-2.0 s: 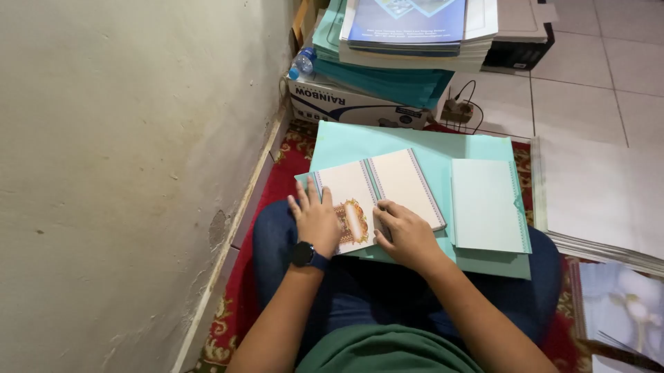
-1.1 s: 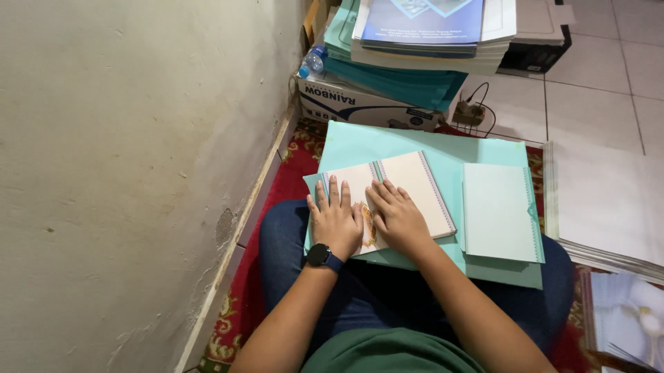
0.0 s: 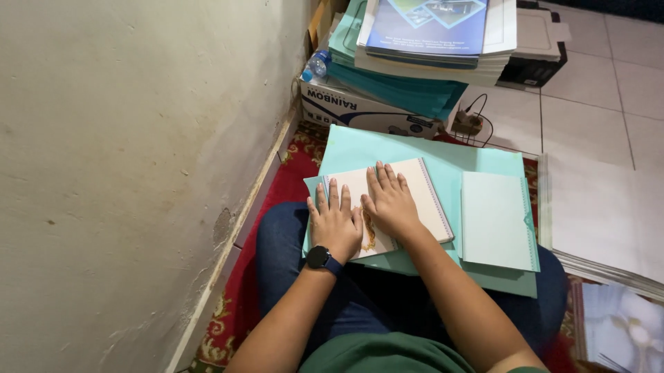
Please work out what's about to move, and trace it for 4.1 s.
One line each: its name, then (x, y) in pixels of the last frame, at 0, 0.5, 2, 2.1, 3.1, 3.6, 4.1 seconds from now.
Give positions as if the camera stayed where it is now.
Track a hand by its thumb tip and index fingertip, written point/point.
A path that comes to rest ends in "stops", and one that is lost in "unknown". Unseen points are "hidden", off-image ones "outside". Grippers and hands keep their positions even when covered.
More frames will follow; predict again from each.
left hand: (359, 212)/(345, 188) (358, 210)/(345, 187) (357, 211)/(346, 188) (357, 211)/(346, 188) (354, 194)/(342, 172) stops
right hand: (361, 196)/(369, 171) (366, 210)/(377, 184) (369, 222)/(379, 193) (367, 218)/(378, 189) (369, 213)/(376, 186) (363, 195)/(372, 171) (370, 215)/(377, 189)

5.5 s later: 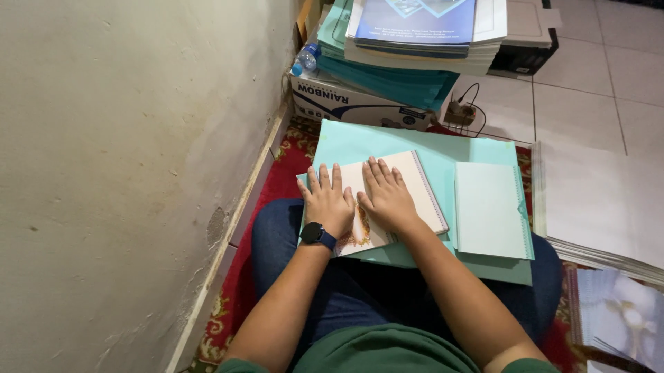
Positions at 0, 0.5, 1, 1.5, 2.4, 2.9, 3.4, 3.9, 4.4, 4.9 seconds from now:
left hand: (349, 190)/(335, 166) (349, 190)/(338, 166) (346, 189)/(336, 166) (347, 189)/(337, 166) (354, 197)/(346, 173) (346, 204)/(339, 179) (347, 204)/(341, 179) (342, 186)/(331, 164) (364, 213)/(360, 189) (364, 208)/(357, 184)
right hand: (357, 192)/(363, 167) (356, 206)/(366, 178) (369, 177)/(387, 159) (360, 206)/(364, 179) (359, 207)/(370, 178) (360, 207)/(370, 179) (361, 198)/(365, 172) (369, 214)/(370, 185) stops

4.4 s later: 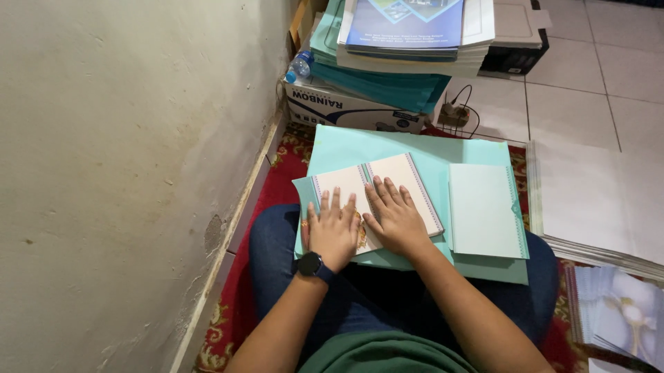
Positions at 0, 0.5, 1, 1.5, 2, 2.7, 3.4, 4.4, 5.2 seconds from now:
cream and teal invitation card: (370, 205) (370, 205) (369, 206) (370, 206) (372, 206) (373, 205) (335, 205) hidden hidden
cream and teal invitation card: (487, 210) (487, 210) (487, 210) (487, 210) (487, 210) (482, 211) (395, 194) (375, 207) (375, 205)
left hand: (358, 218)/(354, 194) (358, 213)/(351, 189) (358, 215)/(346, 190) (361, 215)/(347, 189) (370, 219)/(365, 194) (385, 222)/(382, 204) (368, 193)/(365, 203) (333, 210)/(330, 212) (334, 208)/(331, 212)
right hand: (362, 216)/(365, 187) (361, 216)/(366, 187) (369, 225)/(368, 198) (360, 208)/(364, 181) (433, 234)/(436, 220) (460, 238)/(518, 212) (372, 230)/(360, 212) (373, 230)/(376, 212) (369, 231)/(376, 223)

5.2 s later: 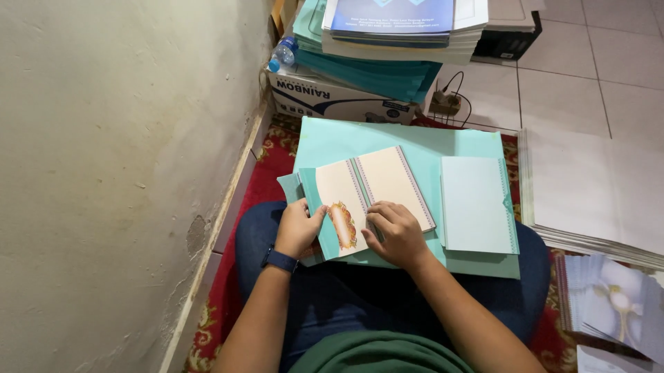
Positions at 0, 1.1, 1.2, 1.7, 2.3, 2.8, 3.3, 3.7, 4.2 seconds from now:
left hand: (323, 205)/(321, 208) (322, 206)/(320, 208) (322, 207)/(319, 209) (320, 206)/(318, 208) (322, 206)/(318, 206) (324, 206)/(318, 204) (306, 207)/(296, 189) (333, 229)/(317, 189) (304, 222)/(297, 184)
right hand: (360, 228)/(367, 219) (372, 220)/(376, 222) (372, 220)/(375, 222) (368, 220)/(373, 219) (358, 225)/(357, 199) stops

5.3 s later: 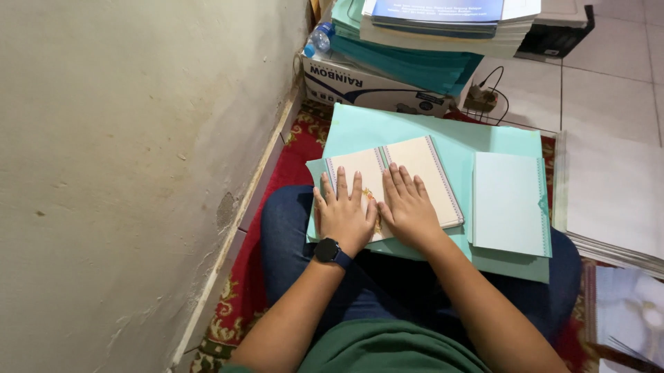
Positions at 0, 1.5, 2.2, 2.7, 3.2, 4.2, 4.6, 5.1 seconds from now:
left hand: (373, 203)/(357, 174) (373, 203)/(357, 175) (373, 205)/(357, 175) (371, 207)/(357, 175) (373, 205)/(356, 175) (357, 186)/(346, 161) stops
right hand: (379, 204)/(384, 174) (378, 204)/(383, 173) (374, 195)/(377, 167) (370, 180)/(376, 153) (382, 210)/(383, 177) (380, 200)/(383, 169) (372, 194)/(379, 164) (377, 206)/(384, 174)

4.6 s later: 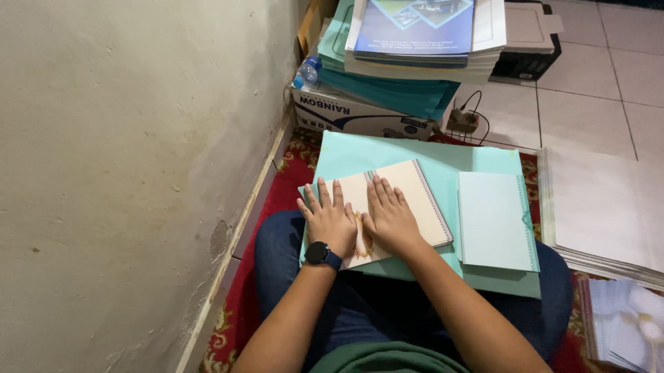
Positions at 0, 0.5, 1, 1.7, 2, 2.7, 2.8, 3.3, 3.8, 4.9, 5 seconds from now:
left hand: (349, 206)/(335, 182) (349, 205)/(336, 182) (359, 223)/(351, 199) (356, 221)/(344, 195) (359, 219)/(344, 193) (358, 219)/(344, 193) (358, 218)/(344, 192) (358, 218)/(344, 192) (359, 219)/(344, 193) (358, 232)/(351, 205) (358, 232)/(350, 205)
right hand: (363, 215)/(368, 186) (368, 226)/(373, 195) (371, 229)/(375, 198) (359, 201)/(364, 175) (368, 222)/(371, 193) (359, 206)/(366, 179) (361, 208)/(368, 181) (366, 228)/(374, 199) (360, 208)/(366, 181) (359, 203)/(366, 176) (364, 216)/(371, 186)

